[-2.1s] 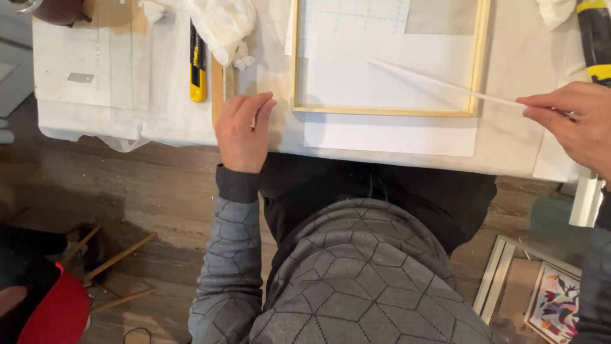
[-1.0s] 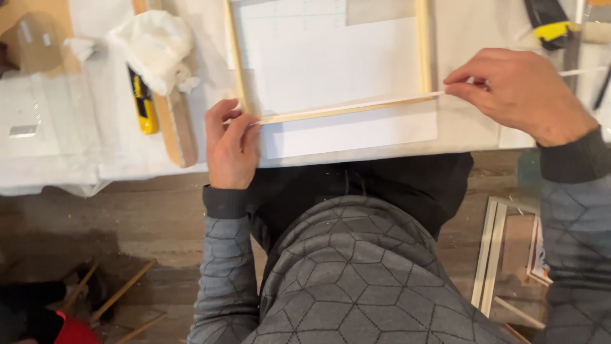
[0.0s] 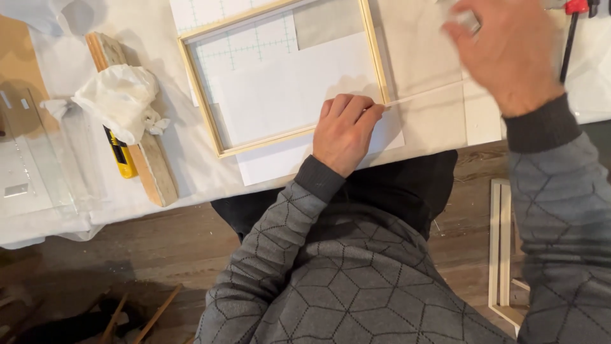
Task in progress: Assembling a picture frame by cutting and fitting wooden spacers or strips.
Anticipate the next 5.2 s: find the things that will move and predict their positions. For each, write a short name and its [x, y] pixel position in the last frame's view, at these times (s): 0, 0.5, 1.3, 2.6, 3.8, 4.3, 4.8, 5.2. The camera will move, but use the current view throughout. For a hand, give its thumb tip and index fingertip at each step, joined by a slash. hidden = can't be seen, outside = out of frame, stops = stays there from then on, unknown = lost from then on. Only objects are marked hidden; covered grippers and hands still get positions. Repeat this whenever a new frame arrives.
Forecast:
large black and yellow utility knife: [515, 24] [540, 30] [520, 144] [414, 158] [417, 153] [415, 155] stops
right hand: [454, 33]/[464, 21] [575, 19]/[564, 22] [487, 132]/[522, 106] [389, 167]/[402, 131] [398, 162]/[405, 131] [395, 163]/[404, 133] stops

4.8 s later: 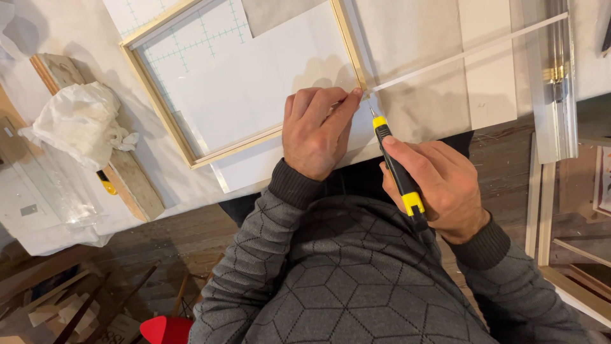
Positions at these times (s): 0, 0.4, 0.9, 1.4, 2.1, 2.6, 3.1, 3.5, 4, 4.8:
thin white spacer strip: [378, 88] [377, 89] [374, 90] [270, 134] [267, 137] [267, 140] [269, 140] [270, 139] [258, 152] [350, 135]
large black and yellow utility knife: [398, 171] [396, 172] [394, 169] [447, 128] [448, 70] [434, 73] [435, 84] [436, 82] [537, 108] [507, 160]
white strip offcut: hidden hidden hidden [453, 63] [508, 32] [484, 24] stops
left hand: [355, 105]/[360, 88] [355, 105]/[360, 90] [351, 110]/[360, 90] [353, 108]/[357, 87] [354, 113]/[355, 95] [346, 115]/[353, 99] [351, 111]/[352, 95] [351, 112]/[353, 93] [341, 128]/[348, 115] [438, 126]/[461, 101]
right hand: [386, 166]/[390, 137] [384, 166]/[388, 138] [383, 166]/[387, 139] [411, 154]/[418, 129] [477, 60]/[456, 51] [405, 75]/[416, 62] [401, 86]/[418, 73] [406, 86]/[421, 70] [470, 160]/[533, 94] [498, 163]/[509, 133]

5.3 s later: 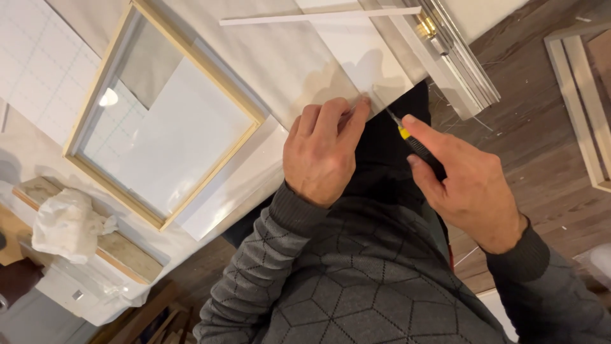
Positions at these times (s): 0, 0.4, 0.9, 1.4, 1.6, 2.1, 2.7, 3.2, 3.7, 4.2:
thin white spacer strip: [275, 153] [276, 154] [275, 155] [276, 156] [275, 158] [275, 171] [258, 232] [295, 221] [287, 227] [218, 299]
large black and yellow utility knife: [420, 148] [415, 152] [416, 152] [413, 150] [413, 149] [417, 158] [430, 195] [392, 204] [369, 215] [298, 270]
left hand: [351, 127]/[366, 96] [354, 126]/[368, 97] [353, 126]/[367, 98] [354, 127]/[365, 101] [356, 127]/[364, 100] [353, 129]/[360, 97] [337, 184]/[341, 154] [284, 237]/[275, 226] [161, 282]/[158, 280] [252, 281]/[243, 267]
right hand: [412, 157]/[411, 116] [409, 161]/[404, 118] [409, 161]/[398, 118] [409, 160]/[398, 119] [409, 159]/[398, 118] [413, 167]/[406, 125] [418, 178]/[409, 162] [368, 193]/[373, 200] [351, 208]/[358, 218] [290, 248]/[262, 228]

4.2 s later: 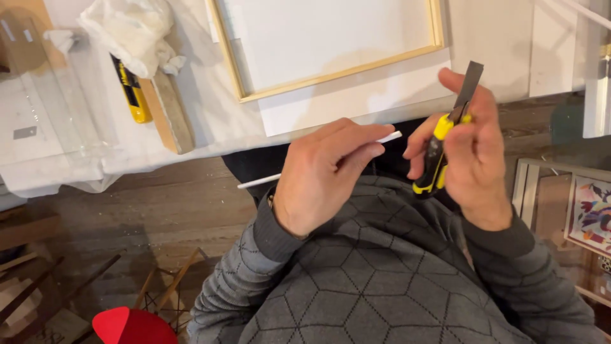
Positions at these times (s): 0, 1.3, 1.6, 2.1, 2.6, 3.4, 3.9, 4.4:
thin white spacer strip: [320, 160] [274, 175] [316, 163] [316, 162] [322, 161] stops
large black and yellow utility knife: [441, 148] [402, 155] [404, 159] [412, 151] [406, 153] [414, 155] [412, 154] [407, 159]
left hand: [378, 149]/[387, 125] [363, 139]/[362, 131] [365, 145]/[371, 124] [369, 144]/[372, 123] [370, 142]/[371, 131] [369, 146]/[373, 125] [369, 145]/[373, 127] [372, 146]/[372, 135]
right hand: [447, 122]/[430, 92] [381, 141]/[395, 146] [384, 149]/[394, 154] [388, 138]/[398, 141] [386, 141]/[398, 147] [388, 139]/[402, 145] [388, 140]/[398, 144] [385, 145]/[398, 150]

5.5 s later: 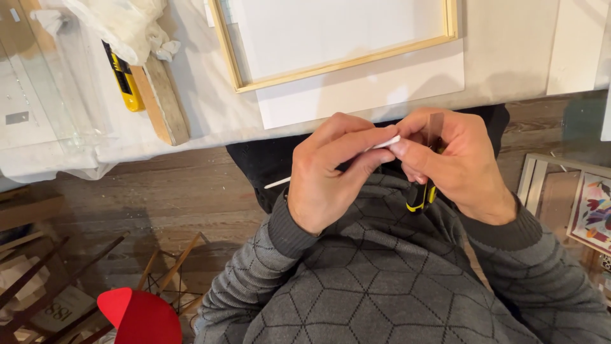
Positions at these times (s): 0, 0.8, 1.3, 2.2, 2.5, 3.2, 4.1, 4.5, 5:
thin white spacer strip: [334, 161] [111, 186] [309, 174] [315, 156] [315, 157] [315, 159] [371, 151] [372, 136] [372, 133]
large black and yellow utility knife: [427, 172] hidden hidden [415, 178] [415, 183] [414, 184] [430, 200] [444, 164] [424, 155]
left hand: [387, 153]/[390, 127] [88, 180]/[96, 169] [377, 165]/[381, 149] [385, 174]/[390, 164] [389, 181]/[394, 167] [389, 182]/[395, 170] [369, 159]/[372, 150] [369, 145]/[368, 144] [370, 144]/[367, 144]

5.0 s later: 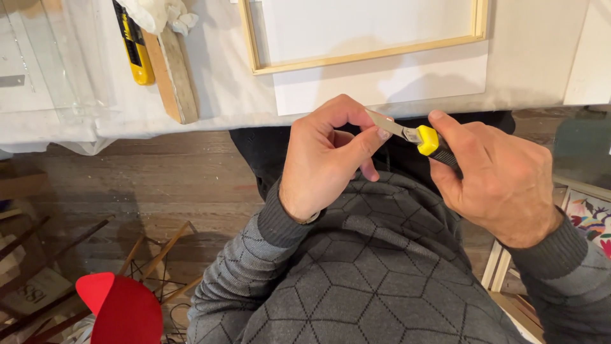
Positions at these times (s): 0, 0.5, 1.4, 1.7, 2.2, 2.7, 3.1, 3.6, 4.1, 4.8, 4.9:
thin white spacer strip: [385, 122] [388, 121] [387, 125] [386, 126] [391, 124] [320, 105] [279, 114] [361, 96] [287, 156] [294, 175] [296, 174]
large black and yellow utility knife: [436, 148] [434, 149] [431, 153] [430, 153] [431, 152] [410, 158] [427, 148] [581, 86] [479, 121] [484, 132] [485, 134]
left hand: [382, 133]/[378, 134] [381, 132]/[382, 131] [380, 134]/[380, 135] [378, 137]/[381, 135] [383, 135]/[384, 136] [250, 47]/[261, 49] [164, 75]/[181, 79] [201, 136]/[199, 129] [392, 142]/[398, 114] [397, 147]/[408, 131] [401, 149]/[406, 130]
right hand: [433, 156]/[436, 112] [430, 160]/[431, 116] [426, 166]/[426, 121] [426, 165]/[426, 120] [424, 164]/[429, 121] [385, 178]/[383, 159] [393, 170]/[397, 156] [519, 79]/[552, 68] [417, 138]/[427, 123] [425, 143]/[451, 128] [422, 143]/[451, 130]

